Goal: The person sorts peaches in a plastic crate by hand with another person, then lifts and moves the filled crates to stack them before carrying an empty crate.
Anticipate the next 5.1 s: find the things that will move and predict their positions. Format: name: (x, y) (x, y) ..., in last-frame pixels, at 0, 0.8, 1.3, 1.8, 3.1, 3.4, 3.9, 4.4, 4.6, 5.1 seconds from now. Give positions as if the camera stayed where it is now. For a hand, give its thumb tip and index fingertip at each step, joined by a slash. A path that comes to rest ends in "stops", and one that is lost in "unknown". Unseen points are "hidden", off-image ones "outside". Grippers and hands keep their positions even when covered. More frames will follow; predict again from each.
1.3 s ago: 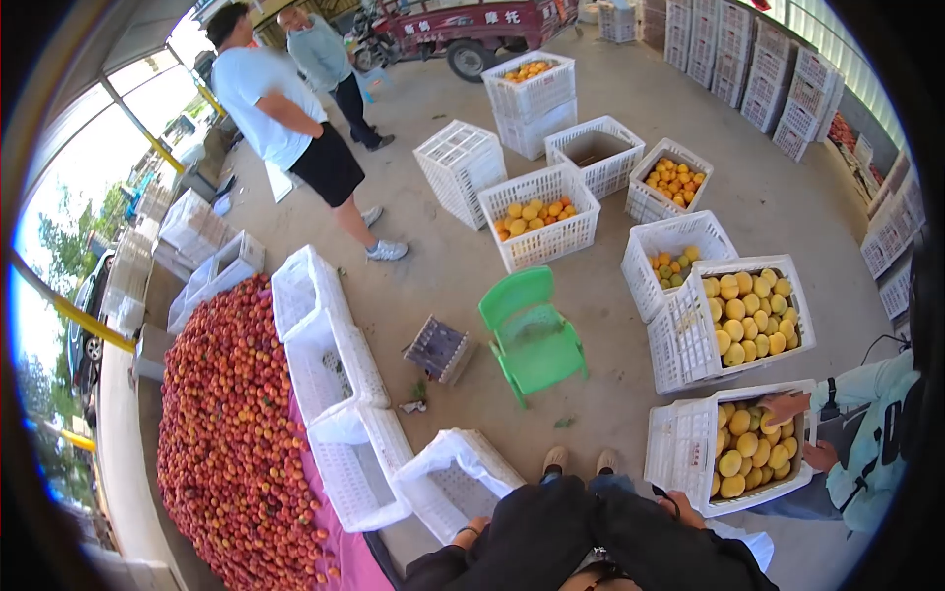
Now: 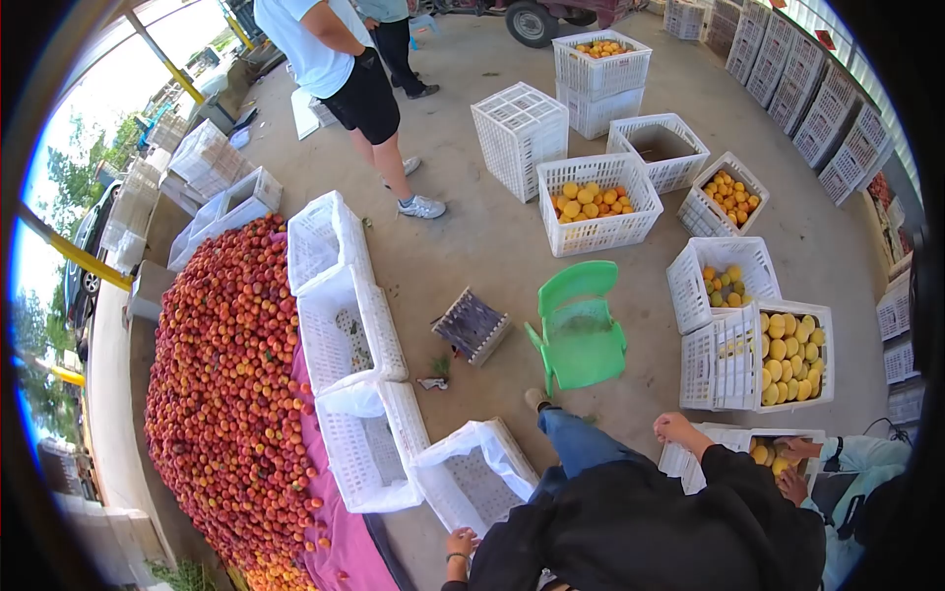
white plastic crate with cardboard lining: (520, 139) (520, 139) (520, 139) (520, 139) (499, 144) (488, 134) (493, 104) (553, 134) (577, 146) (595, 169)
left hand: (471, 529)/(468, 526) (412, 440)/(413, 444) (348, 348)/(348, 348) (384, 362)/(385, 364) (423, 153)/(423, 164) (410, 144)/(410, 154) (423, 86)/(424, 93) (485, 104)/(492, 103) (512, 104)/(523, 102) (537, 103)/(552, 104)
right hand: (657, 429)/(655, 430) (605, 318)/(604, 318) (560, 304)/(558, 305) (569, 257)/(569, 260) (510, 116)/(511, 116) (478, 106)/(480, 109) (476, 88)/(476, 88) (488, 120)/(499, 120) (503, 136)/(516, 139) (499, 135)/(511, 139)

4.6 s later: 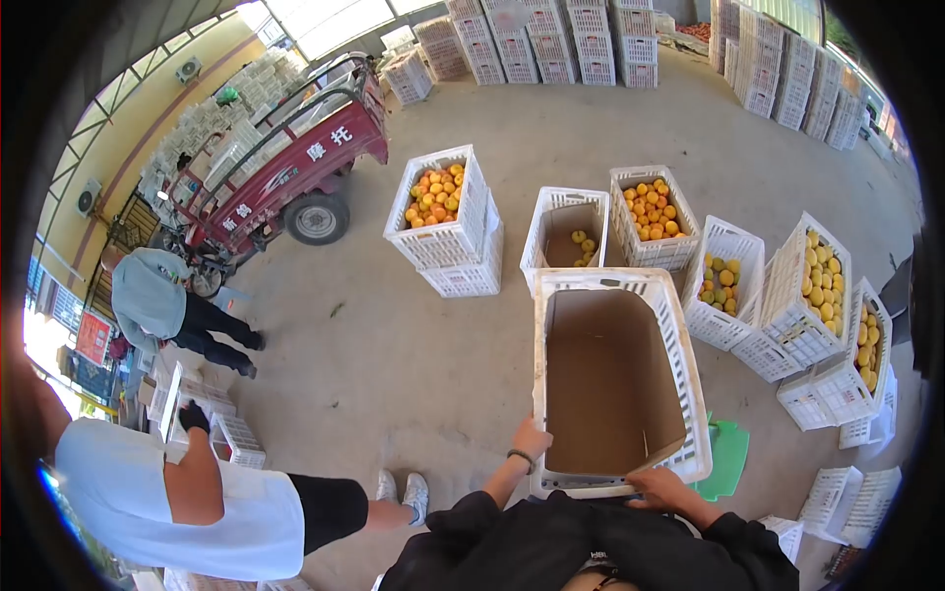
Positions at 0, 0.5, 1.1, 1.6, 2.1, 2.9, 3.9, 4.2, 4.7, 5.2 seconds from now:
white plastic crate with cardboard lining: (614, 381) (656, 385) (697, 459) (716, 548) (724, 560) (737, 578) (756, 534) (759, 522) (745, 531) (748, 535)
left hand: (545, 436)/(543, 414) (573, 408)/(574, 383) (613, 445)/(638, 418) (680, 481)/(688, 469) unknown
right hand: (627, 505)/(632, 486) (617, 504)/(624, 489) (580, 550)/(593, 538) (602, 574)/(622, 567) unknown

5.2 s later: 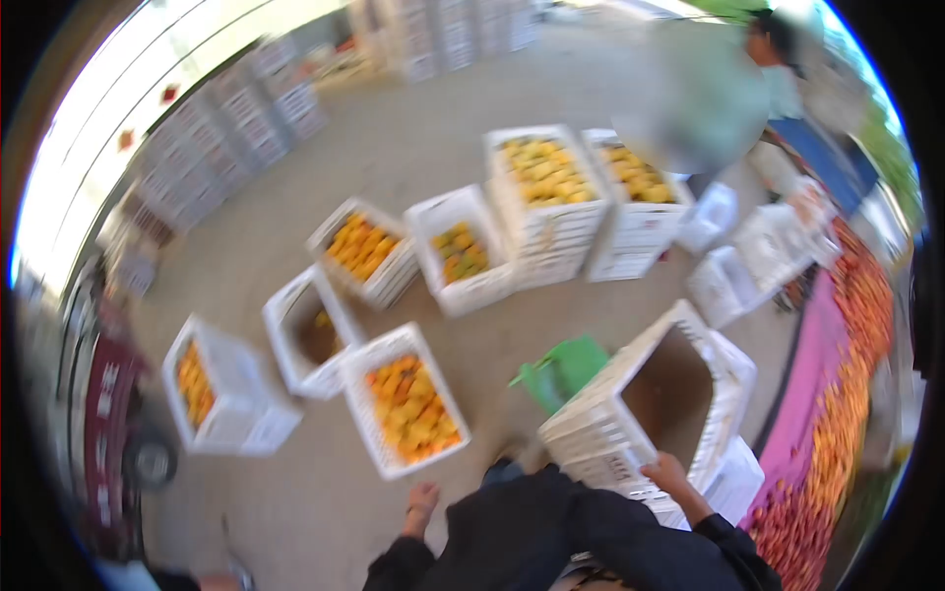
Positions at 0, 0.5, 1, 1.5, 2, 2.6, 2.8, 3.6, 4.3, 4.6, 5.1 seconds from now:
white plastic crate with cardboard lining: (653, 411) (670, 409) (679, 436) (674, 462) (669, 444) (600, 353) (565, 348) (489, 273) (568, 181) (578, 166) (613, 162)
left hand: (437, 488)/(437, 488) (449, 450)/(446, 451) (455, 426)/(452, 426) (445, 415)/(444, 413) (434, 418)/(433, 420) (430, 463)/(429, 463) (438, 478)/(438, 478) (446, 406)/(444, 384) (478, 236)/(479, 221) (491, 211)/(494, 192) (532, 193)/(538, 183)
right hand: (641, 469)/(646, 465) (638, 470)/(648, 465) (636, 483)/(646, 480) (620, 496)/(630, 496) (606, 497)/(616, 501) (596, 484)/(605, 480) (587, 466)/(594, 457) (530, 368)/(524, 359) (529, 222)/(533, 221) (534, 190)/(538, 190) (578, 169)/(579, 168)

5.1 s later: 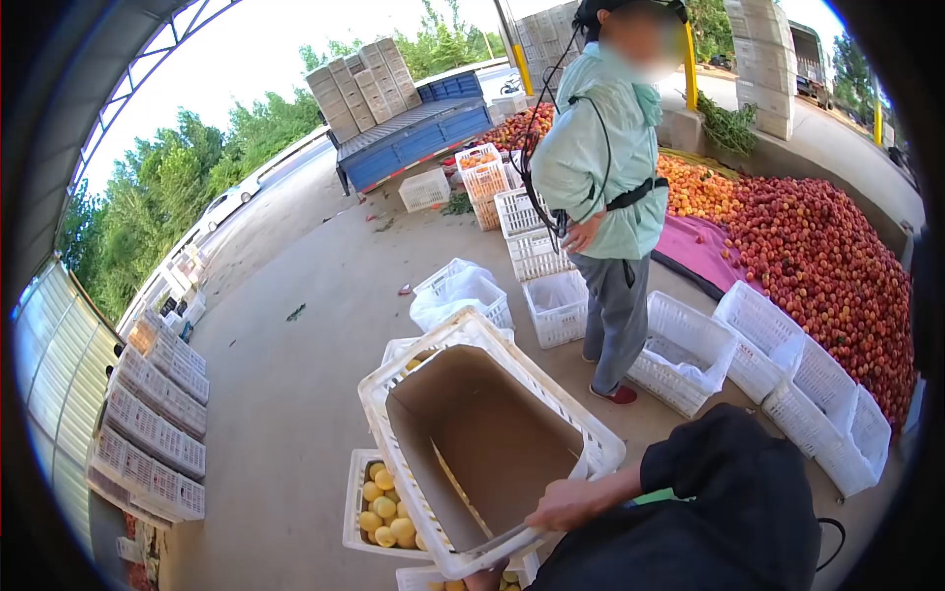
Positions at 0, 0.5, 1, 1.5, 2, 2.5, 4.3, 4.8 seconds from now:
white plastic crate with cardboard lining: (484, 440) (453, 396) (439, 355) stops
left hand: (506, 558)/(482, 541) (411, 516)/(395, 514) (438, 351)/(456, 326) (474, 329)/(495, 317) (568, 254)/(577, 239) (622, 307)/(611, 283) unknown
right hand: (552, 527)/(546, 523) (499, 491)/(493, 482) (532, 425)/(524, 410) (569, 418)/(563, 404) (653, 443)/(653, 433) (649, 439)/(650, 429) unknown

